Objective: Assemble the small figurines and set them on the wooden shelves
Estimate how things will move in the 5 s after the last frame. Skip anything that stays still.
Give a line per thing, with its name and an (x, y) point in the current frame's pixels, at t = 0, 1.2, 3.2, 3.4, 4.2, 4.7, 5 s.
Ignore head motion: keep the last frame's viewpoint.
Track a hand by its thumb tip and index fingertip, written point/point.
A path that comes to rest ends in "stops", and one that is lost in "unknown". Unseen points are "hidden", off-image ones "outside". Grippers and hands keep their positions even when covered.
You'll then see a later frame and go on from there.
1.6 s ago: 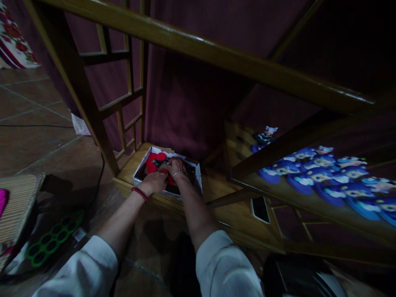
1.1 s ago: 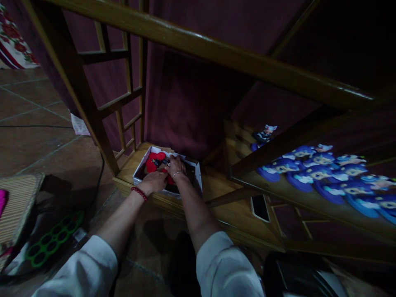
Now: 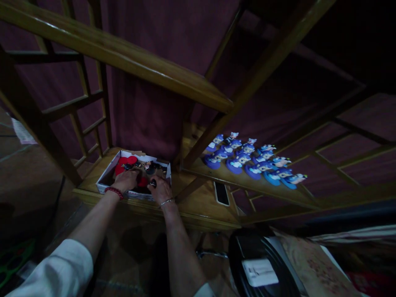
small black-haired figurine: (153, 182) (153, 182) (156, 172) (159, 176) (160, 179) stops
left hand: (136, 181)/(139, 177) (139, 178)/(144, 173) (147, 179)/(150, 180) unknown
right hand: (149, 186)/(150, 181) (152, 184)/(149, 181) (152, 173)/(153, 169) (157, 176)/(157, 172) (159, 180)/(158, 175) stops

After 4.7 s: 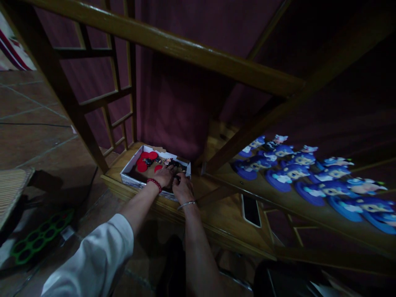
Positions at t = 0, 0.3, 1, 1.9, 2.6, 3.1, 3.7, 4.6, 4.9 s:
small black-haired figurine: (178, 179) (179, 180) (179, 179) (179, 179) (178, 178) (178, 177) (177, 177) outside outside
round black figurine base: hidden hidden hidden hidden (164, 163) (171, 172) (167, 174) outside outside
left hand: (172, 180)/(178, 173) (173, 178)/(176, 174) (171, 181)/(173, 175) (169, 176)/(171, 176) (162, 167)/(165, 165) (167, 169)/(169, 167) (163, 176)/(169, 169) outside/(137, 265) unknown

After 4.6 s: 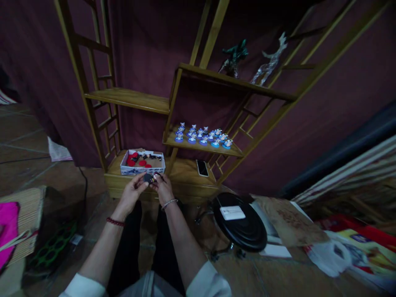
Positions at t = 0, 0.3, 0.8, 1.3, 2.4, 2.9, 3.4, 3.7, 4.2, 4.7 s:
small black-haired figurine: (155, 178) (155, 183) (148, 191) (147, 190) (145, 179) (155, 172) (164, 170) stops
round black figurine base: (148, 177) (148, 182) (142, 191) (141, 190) (143, 184) (151, 179) (157, 176) stops
left hand: (149, 182)/(147, 172) (150, 190)/(148, 179) (145, 198)/(143, 185) (145, 196)/(142, 185) (145, 182)/(144, 178) (151, 177)/(151, 177) (156, 176)/(158, 173) (155, 177)/(157, 170) stops
right hand: (155, 174)/(155, 174) (156, 180)/(155, 180) (150, 187)/(150, 188) (149, 185)/(148, 186) (148, 173)/(148, 170) (153, 172)/(155, 166) (161, 172)/(162, 163) (164, 170)/(163, 162) (161, 171)/(161, 163) (161, 172)/(159, 163)

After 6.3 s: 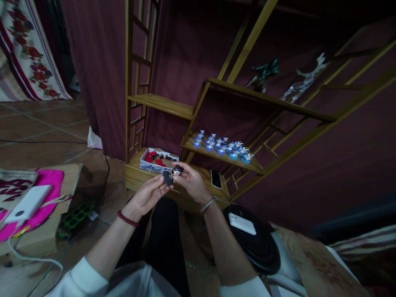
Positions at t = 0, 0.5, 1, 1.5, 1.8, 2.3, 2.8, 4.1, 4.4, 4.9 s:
small black-haired figurine: (177, 172) (174, 172) (173, 172) (172, 172) (170, 172) (169, 171) (168, 171) (172, 173) stops
right hand: (173, 178)/(172, 165) (169, 179)/(169, 167) (170, 177)/(169, 168) (170, 178)/(167, 169) (168, 177)/(165, 169) (167, 176)/(162, 169) (167, 176)/(161, 170) (171, 178)/(164, 169) stops

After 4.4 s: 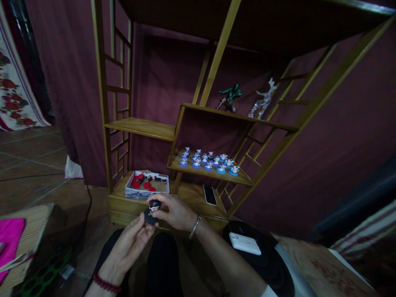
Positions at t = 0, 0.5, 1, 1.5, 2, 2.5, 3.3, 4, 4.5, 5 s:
small black-haired figurine: (154, 207) (155, 207) (157, 204) (158, 208) (154, 210) (147, 219) (147, 202) (137, 163) (134, 151) (137, 138)
round black figurine base: (151, 217) (152, 217) (154, 215) (155, 218) (150, 222) (146, 229) (144, 216) (137, 174) (132, 161) (136, 147)
left hand: (149, 216)/(152, 214) (150, 217)/(153, 213) (150, 213)/(155, 211) (152, 217)/(156, 213) (144, 218)/(151, 216) (137, 226)/(148, 225) (140, 210)/(144, 209) (131, 169)/(140, 170) (128, 157)/(134, 158) (131, 145)/(139, 147)
right hand: (153, 214)/(146, 203) (155, 215)/(146, 200) (158, 213)/(150, 199) (158, 216)/(149, 203) (153, 223)/(144, 201) (145, 237)/(139, 210) (143, 215)/(140, 195) (139, 170)/(133, 157) (136, 163)/(134, 148) (135, 152)/(135, 138)

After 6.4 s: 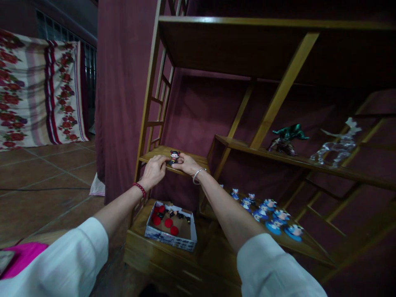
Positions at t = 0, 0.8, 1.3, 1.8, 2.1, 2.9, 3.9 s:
small black-haired figurine: (174, 157) (174, 157) (173, 157) (173, 157) (174, 158) (174, 158) (169, 149)
round black figurine base: (173, 164) (173, 164) (173, 164) (173, 164) (173, 165) (173, 165) (168, 154)
left hand: (165, 163)/(170, 161) (168, 171)/(171, 163) stops
right hand: (172, 167)/(173, 158) (170, 160)/(171, 155) (169, 160)/(170, 154) (170, 162)/(171, 156) (170, 162)/(171, 157) (169, 166)/(171, 158) (165, 155)/(167, 149)

